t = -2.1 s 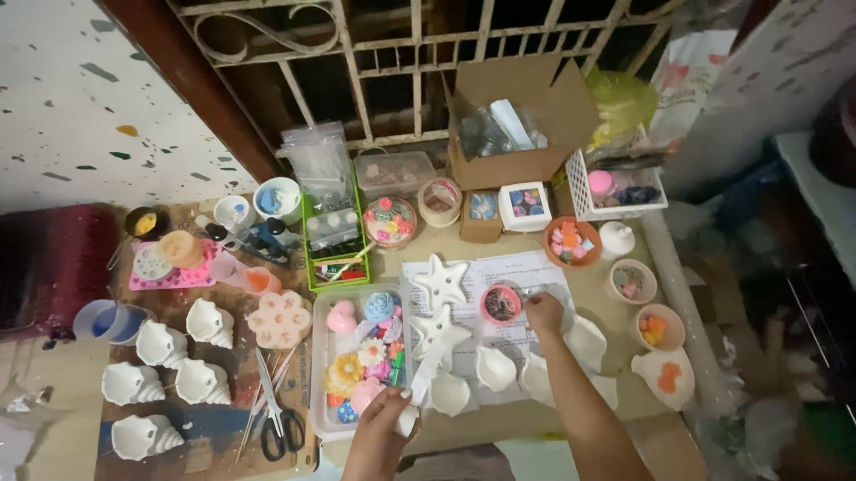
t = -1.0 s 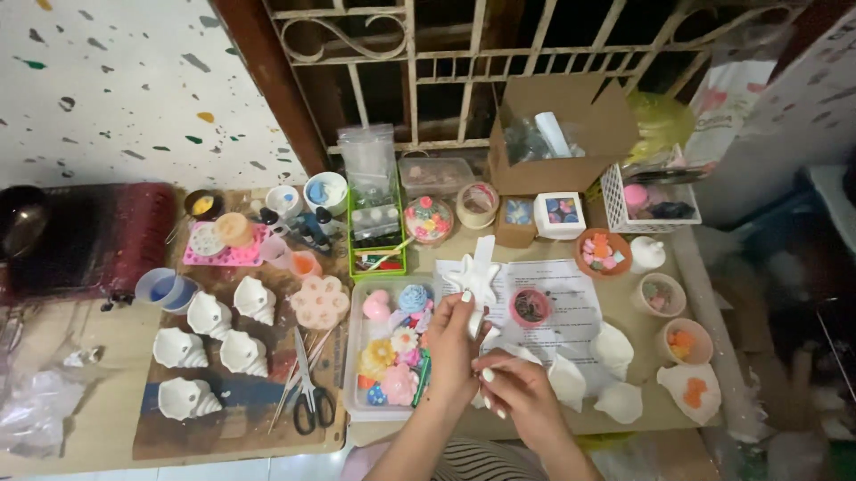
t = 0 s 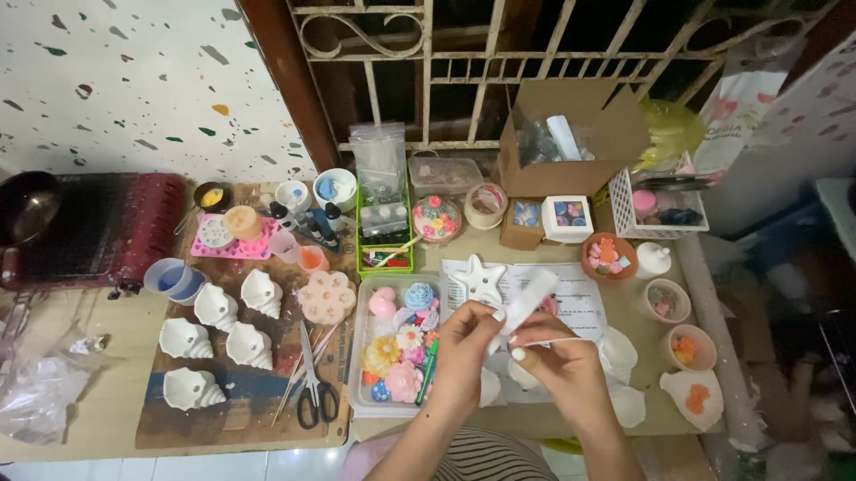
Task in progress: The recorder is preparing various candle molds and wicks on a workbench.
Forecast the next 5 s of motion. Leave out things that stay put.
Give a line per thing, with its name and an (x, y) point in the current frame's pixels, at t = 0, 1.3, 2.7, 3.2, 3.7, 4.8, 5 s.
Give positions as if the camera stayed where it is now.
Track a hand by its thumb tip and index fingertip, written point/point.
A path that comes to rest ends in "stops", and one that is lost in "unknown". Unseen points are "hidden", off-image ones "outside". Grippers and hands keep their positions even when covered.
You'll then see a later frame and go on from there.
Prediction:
white roll of adhesive dots: (496, 334) (472, 327) (496, 323) (465, 344) (459, 347) (424, 356) (454, 331)
white candle wick with metal tab: (546, 342) (551, 340) (651, 342) (604, 342) (599, 345) hidden hidden
white candle wick with metal tab: hidden hidden hidden hidden hidden (550, 297) (569, 293)
left hand: (496, 318)/(495, 320) (484, 341)/(476, 309) (498, 318)/(488, 304) (457, 329)/(448, 320) (450, 332)/(443, 324) (407, 345)/(416, 336) (441, 324)/(441, 315)
right hand: (518, 356)/(516, 347) (509, 329)/(512, 318) (629, 343)/(625, 337) (598, 349)/(596, 343) (590, 349)/(592, 347) (553, 297)/(554, 297) (568, 296)/(562, 291)

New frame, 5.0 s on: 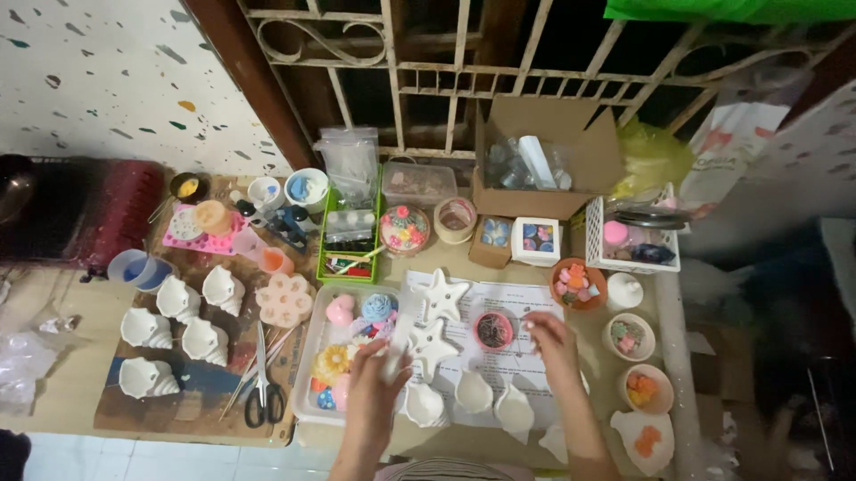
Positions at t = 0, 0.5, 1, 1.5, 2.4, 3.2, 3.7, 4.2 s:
white roll of adhesive dots: (393, 363) (490, 332) (498, 326) (525, 373) (514, 406) (498, 399) (417, 344) (412, 346)
white candle wick with metal tab: (534, 325) (534, 373) (540, 384) (612, 369) (614, 445) (552, 389) (580, 440) (565, 438)
left hand: (379, 355)/(384, 344) (478, 320)/(477, 305) (485, 318)/(480, 293) (537, 393)/(500, 305) (515, 421)/(493, 331) (499, 418)/(495, 335) (408, 348)/(397, 298) (401, 349)/(391, 301)
right hand: (532, 329)/(526, 322) (494, 389)/(489, 374) (500, 401)/(498, 390) (563, 376)/(561, 363) (556, 392)/(562, 383) (559, 383)/(530, 366) (580, 441)/(590, 426) (559, 435)/(566, 430)

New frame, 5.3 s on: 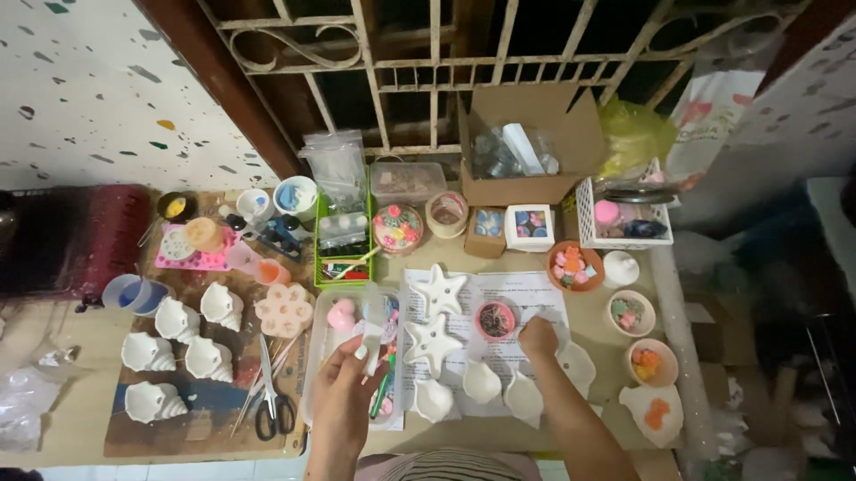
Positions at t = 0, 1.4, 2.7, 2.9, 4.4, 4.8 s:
white roll of adhesive dots: (366, 354) (435, 328) (507, 365) (508, 373) (489, 378) (499, 397)
white candle wick with metal tab: (520, 330) (564, 318) (626, 356) (622, 361) (547, 368) (586, 380)
left hand: (357, 353)/(366, 341) (427, 329)/(429, 317) (502, 383)/(510, 318) (502, 390)/(508, 324) (497, 399)/(489, 328) (521, 414)/(502, 352)
right hand: (526, 327)/(528, 327) (538, 329)/(532, 322) (574, 362)/(567, 348) (568, 365)/(563, 354) (543, 368)/(525, 351) (539, 374)/(541, 354)

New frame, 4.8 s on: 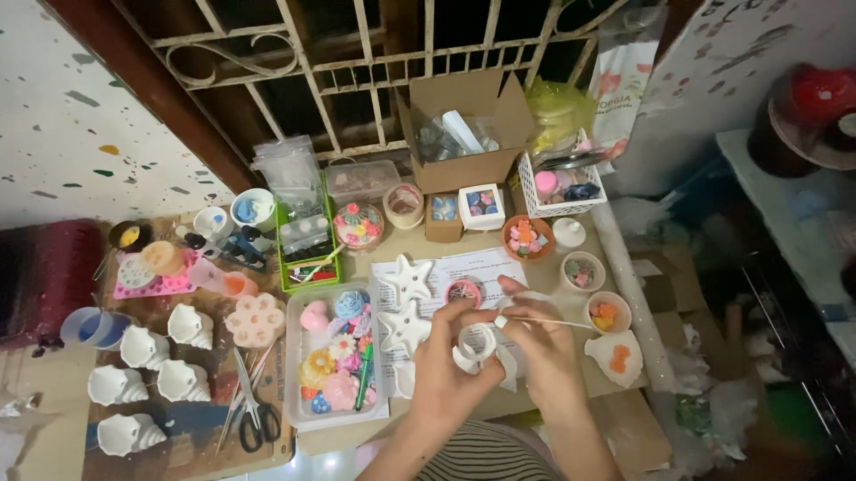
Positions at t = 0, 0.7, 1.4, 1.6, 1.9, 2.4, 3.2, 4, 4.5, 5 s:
white roll of adhesive dots: (473, 347) (469, 322) (389, 320) (374, 326) (365, 324) (339, 344) (308, 376) (425, 287) (441, 281) (438, 276)
white candle wick with metal tab: (548, 321) (515, 313) (501, 362) stops
white candle wick with metal tab: hidden hidden hidden hidden hidden hidden (491, 293) (515, 340) (461, 360) (484, 398)
left hand: (493, 356)/(469, 303) (461, 305)/(469, 304) (379, 305)/(378, 302) (363, 310)/(361, 307) (352, 309)/(352, 305) (318, 331)/(322, 322) (291, 362)/(290, 355) (415, 280)/(411, 276) (433, 270)/(425, 264) (432, 269)/(424, 263)
right hand: (507, 323)/(507, 305) (499, 320)/(487, 310) (500, 371)/(499, 367) (498, 369)/(497, 367) (500, 366)/(501, 361) (514, 317)/(511, 304) (489, 291)/(502, 291) (501, 339)/(485, 346) (460, 363)/(456, 346) (462, 370)/(458, 362)

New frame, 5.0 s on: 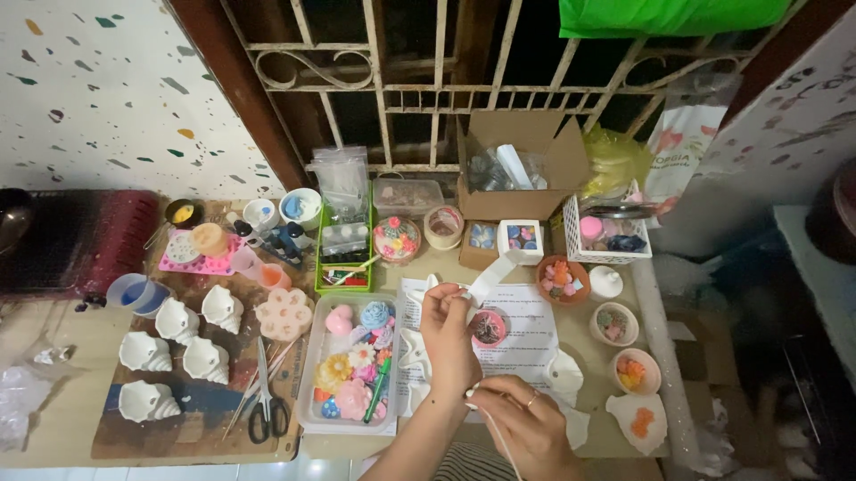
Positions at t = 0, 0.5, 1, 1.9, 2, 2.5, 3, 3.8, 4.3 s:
white roll of adhesive dots: (467, 305) (497, 339) (481, 350) (473, 351) (469, 351) (453, 356) (343, 320) (320, 326) (272, 367)
white candle wick with metal tab: (499, 437) (577, 331) (582, 342) (529, 339) (534, 334) (488, 344) (474, 388) stops
left hand: (462, 296)/(455, 289) (501, 342)/(491, 294) (489, 370)/(476, 294) (487, 366)/(461, 299) (482, 369)/(457, 296) (458, 372)/(449, 304) (343, 320)/(324, 295) (320, 329)/(300, 307) (258, 365)/(259, 348)
right hand: (479, 403)/(477, 395) (534, 350)/(532, 336) (535, 351)/(534, 340) (505, 339)/(507, 327) (504, 338)/(507, 324) (500, 346)/(473, 317) (478, 394)/(475, 391) (472, 392)/(473, 387) (508, 341)/(513, 334)

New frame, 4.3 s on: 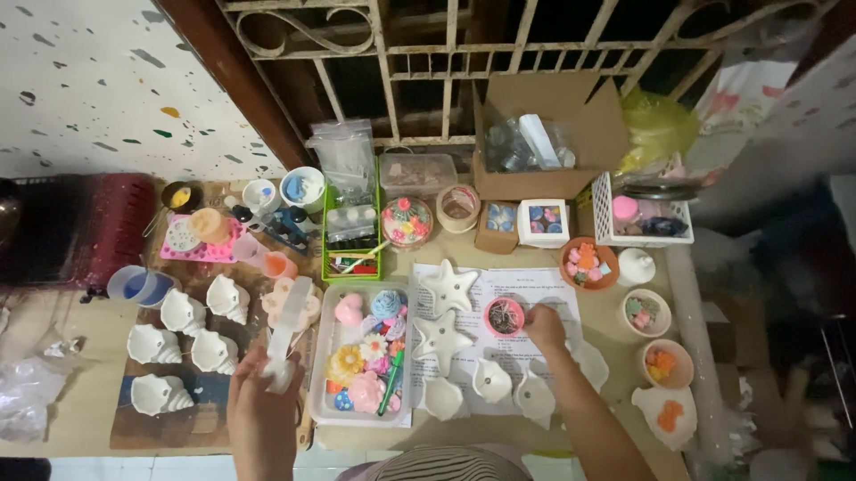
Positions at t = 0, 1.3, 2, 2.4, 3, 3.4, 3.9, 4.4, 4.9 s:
white roll of adhesive dots: (278, 373) (470, 322) (493, 345) (491, 376) (482, 391) (487, 411) (451, 409) (440, 404) (433, 403)
white candle wick with metal tab: (524, 321) (528, 396) (578, 344) (600, 351) (591, 370) (584, 388) (503, 374) (493, 376) (489, 372)
left hand: (263, 373)/(264, 352) (452, 311)/(455, 295) (501, 358)/(465, 303) (495, 391)/(466, 314) (483, 414)/(456, 327) (490, 437)/(456, 338) (442, 435)/(436, 340) (431, 430)/(422, 345) (432, 421)/(415, 345)
right hand: (525, 325)/(531, 317) (492, 401)/(492, 392) (543, 378)/(538, 367) (552, 369)/(550, 359) (532, 382)/(537, 367) (526, 386)/(532, 374) (502, 387)/(475, 364) (500, 380)/(459, 356) (500, 378)/(460, 347)

